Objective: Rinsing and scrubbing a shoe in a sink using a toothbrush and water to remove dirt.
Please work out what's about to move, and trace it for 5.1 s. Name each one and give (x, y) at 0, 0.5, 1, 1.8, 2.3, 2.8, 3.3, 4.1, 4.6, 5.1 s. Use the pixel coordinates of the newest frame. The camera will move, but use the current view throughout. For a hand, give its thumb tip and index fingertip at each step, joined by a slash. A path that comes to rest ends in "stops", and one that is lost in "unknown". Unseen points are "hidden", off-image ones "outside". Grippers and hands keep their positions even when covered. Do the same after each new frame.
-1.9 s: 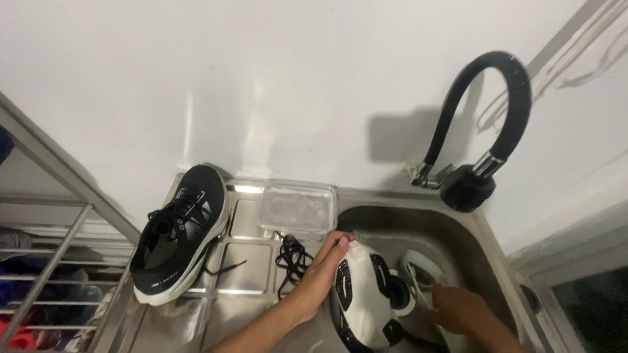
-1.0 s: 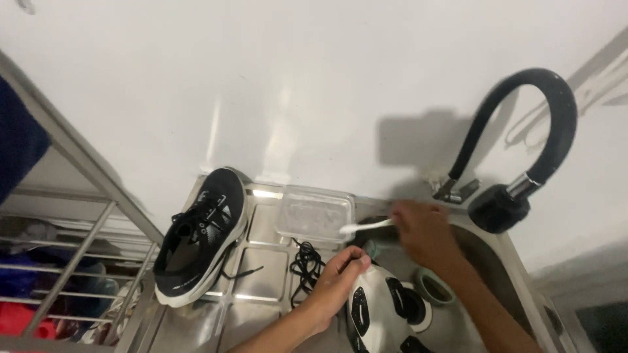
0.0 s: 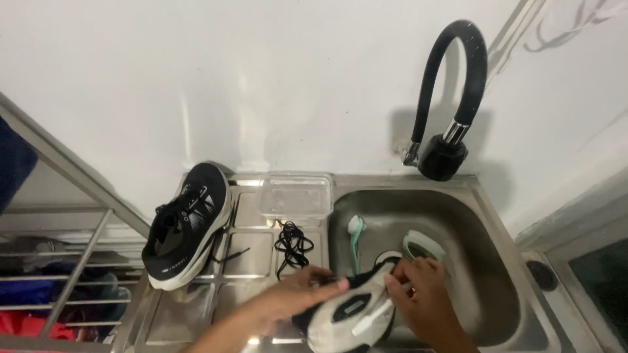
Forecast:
black sneaker with white sole: (355, 309) (382, 285) (379, 274) (382, 266) (383, 269) (379, 271) (380, 274) (381, 275) (380, 272) (379, 267)
white toothbrush: (381, 310) (393, 290) (364, 315) (385, 310) (384, 319) (397, 295) (394, 278) (397, 279) (404, 280) (417, 284)
left hand: (349, 282)/(334, 277) (368, 258)/(378, 249) (363, 256)/(375, 253) (357, 249)/(371, 253) (356, 251)/(372, 255) (351, 253)/(368, 255) (359, 257)/(376, 265) (360, 258)/(376, 268) (353, 253)/(370, 256) (348, 247)/(365, 250)
right hand: (389, 277)/(397, 287) (405, 262)/(412, 277) (396, 268)/(401, 273) (416, 279)/(416, 285) (412, 285)/(415, 288) (420, 258)/(427, 265) (410, 248)/(420, 259) (410, 248)/(415, 256) (410, 254)/(418, 261) (426, 269)/(428, 272)

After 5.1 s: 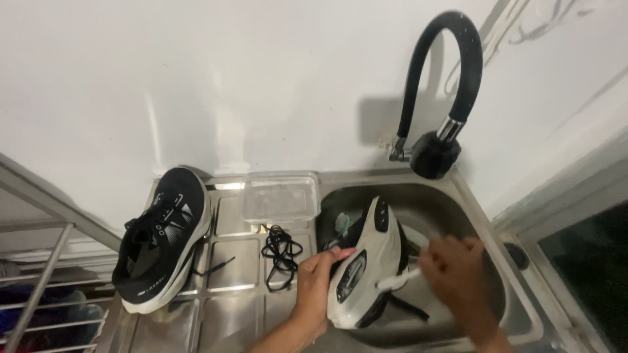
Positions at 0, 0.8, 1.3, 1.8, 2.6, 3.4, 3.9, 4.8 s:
black sneaker with white sole: (369, 265) (368, 262) (367, 261) (368, 266) (377, 274) (374, 275) (391, 270) (383, 255)
white toothbrush: (405, 277) (413, 271) (419, 262) (424, 261) (429, 256) (436, 244) (452, 205) (427, 197)
left hand: (337, 246)/(354, 248) (328, 246)/(350, 247) (325, 246)/(348, 245) (325, 247)/(348, 248) (335, 253)/(357, 262) (334, 256)/(358, 265) (346, 254)/(362, 245) (378, 254)/(356, 224)
right hand: (414, 262)/(416, 263) (428, 256)/(428, 266) (440, 257)/(443, 273) (443, 257)/(449, 268) (446, 240)/(452, 253) (452, 233)/(452, 248) (468, 222)/(417, 217) (449, 196)/(417, 213)

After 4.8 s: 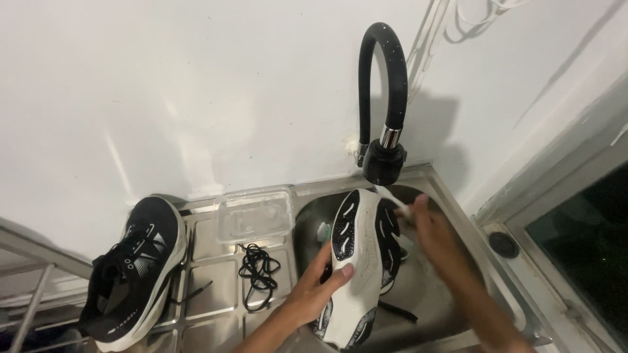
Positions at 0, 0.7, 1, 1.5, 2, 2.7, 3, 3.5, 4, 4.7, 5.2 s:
black sneaker with white sole: (359, 267) (365, 273) (368, 272) (372, 275) (367, 274) (377, 275) (379, 274) (380, 275) (380, 274) (381, 275) (363, 274)
white toothbrush: (397, 203) (403, 238) (408, 235) (411, 233) (410, 251) (411, 242) (420, 214) (417, 220) (413, 221) (422, 233) (401, 251)
left hand: (351, 267)/(332, 237) (362, 278)/(359, 246) (362, 279)/(362, 246) (362, 276)/(363, 246) (362, 279)/(368, 249) (365, 286)/(371, 254) (367, 286)/(371, 253) (367, 287)/(373, 253) (363, 289)/(372, 257) (365, 291)/(371, 252) (356, 267)/(355, 238)
right hand: (417, 200)/(391, 220) (403, 210)/(411, 218) (409, 207)/(419, 214) (407, 207)/(416, 215) (413, 217)/(419, 230) (415, 199)/(421, 207) (423, 183)/(433, 198) (419, 190)/(429, 200) (417, 191)/(426, 201) (428, 203)/(440, 216) (413, 210)/(420, 223)

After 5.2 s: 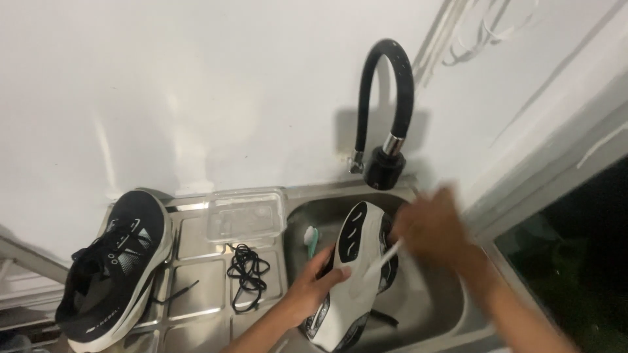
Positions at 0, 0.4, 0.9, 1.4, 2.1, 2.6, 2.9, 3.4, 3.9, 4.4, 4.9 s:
black sneaker with white sole: (353, 275) (347, 271) (348, 272) (347, 281) (346, 280) (348, 282) (347, 281) (344, 285) (345, 286) (350, 283) (347, 280)
white toothbrush: (391, 253) (370, 290) (379, 300) (382, 296) (380, 294) (383, 292) (386, 290) (377, 293) (363, 288) (370, 288) (362, 283)
left hand: (348, 267)/(346, 240) (337, 258)/(326, 237) (339, 257)/(328, 241) (340, 256)/(338, 242) (341, 257)/(338, 244) (341, 258)/(336, 244) (342, 258)/(340, 246) (352, 261)/(355, 251) (342, 258)/(356, 258) (335, 255)/(351, 247) (333, 257)/(345, 245)
right hand: (404, 213)/(410, 226) (384, 260)/(390, 270) (396, 276)/(401, 284) (388, 264)/(399, 276) (386, 268)/(395, 276) (383, 265)/(390, 275) (385, 266)/(391, 273) (376, 260)/(387, 268) (366, 256)/(375, 266) (381, 251)/(382, 261) (381, 262)/(384, 270)

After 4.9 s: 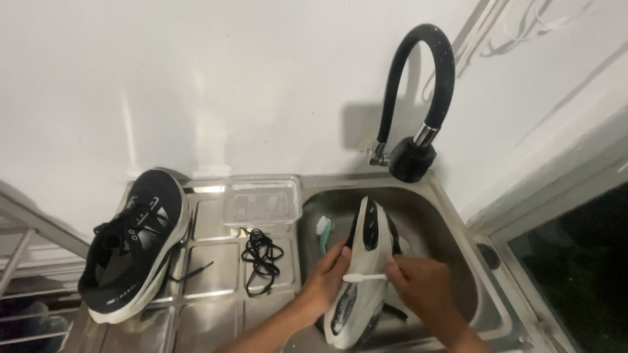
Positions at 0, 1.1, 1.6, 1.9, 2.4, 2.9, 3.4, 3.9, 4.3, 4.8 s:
black sneaker with white sole: (361, 273) (353, 262) (353, 262) (351, 264) (355, 267) (355, 263) (352, 258) (359, 262) (369, 267) (368, 264)
white toothbrush: (375, 277) (357, 279) (366, 264) (366, 262) (364, 281) (394, 246) (374, 242) (388, 246) (430, 188) (408, 202)
left hand: (349, 249)/(360, 238) (334, 240)/(343, 234) (334, 239)/(344, 234) (337, 242)/(351, 238) (339, 245)/(352, 240) (332, 243)/(352, 240) (337, 242)/(350, 249) (342, 248)/(354, 258) (343, 256)/(358, 253) (345, 214)/(370, 219)
right hand: (395, 258)/(398, 266) (394, 279)/(370, 261) (393, 276)/(373, 255) (385, 280)/(381, 262) (379, 291)/(380, 288) (413, 247)/(401, 237) (393, 235)/(398, 249) (402, 240)/(406, 249) (430, 211)/(419, 217) (401, 210)/(389, 228)

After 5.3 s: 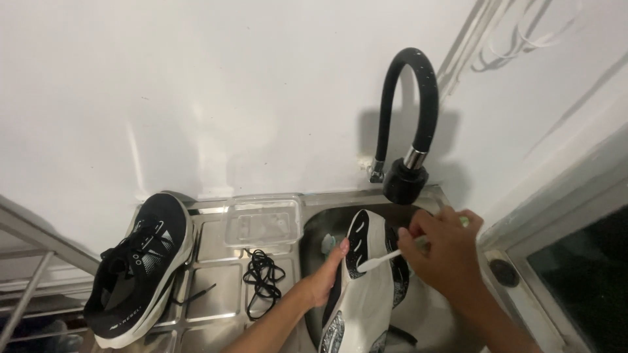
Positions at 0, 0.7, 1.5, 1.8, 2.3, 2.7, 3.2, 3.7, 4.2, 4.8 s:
black sneaker with white sole: (367, 284) (373, 286) (378, 286) (378, 284) (381, 284) (390, 287) (392, 287) (396, 286) (361, 274) (382, 257)
white toothbrush: (392, 255) (394, 247) (412, 244) (419, 228) (409, 245) (424, 233) (429, 228) (434, 225) (445, 211) (447, 168)
left hand: (344, 238)/(365, 246) (362, 240)/(382, 248) (369, 247)/(373, 216) (368, 253)/(371, 207) (372, 257)/(377, 208) (381, 258)/(388, 213) (381, 264)/(388, 215) (382, 262)/(394, 218) (337, 236)/(358, 224) (360, 239)/(373, 224)
right hand: (403, 232)/(415, 241) (403, 221)/(412, 228) (426, 212)/(436, 222) (438, 200)/(448, 215) (430, 212)/(435, 226) (445, 198)/(456, 214) (447, 194)/(461, 211) (449, 197)/(463, 214) (431, 220)/(426, 240) (429, 171)/(415, 196)

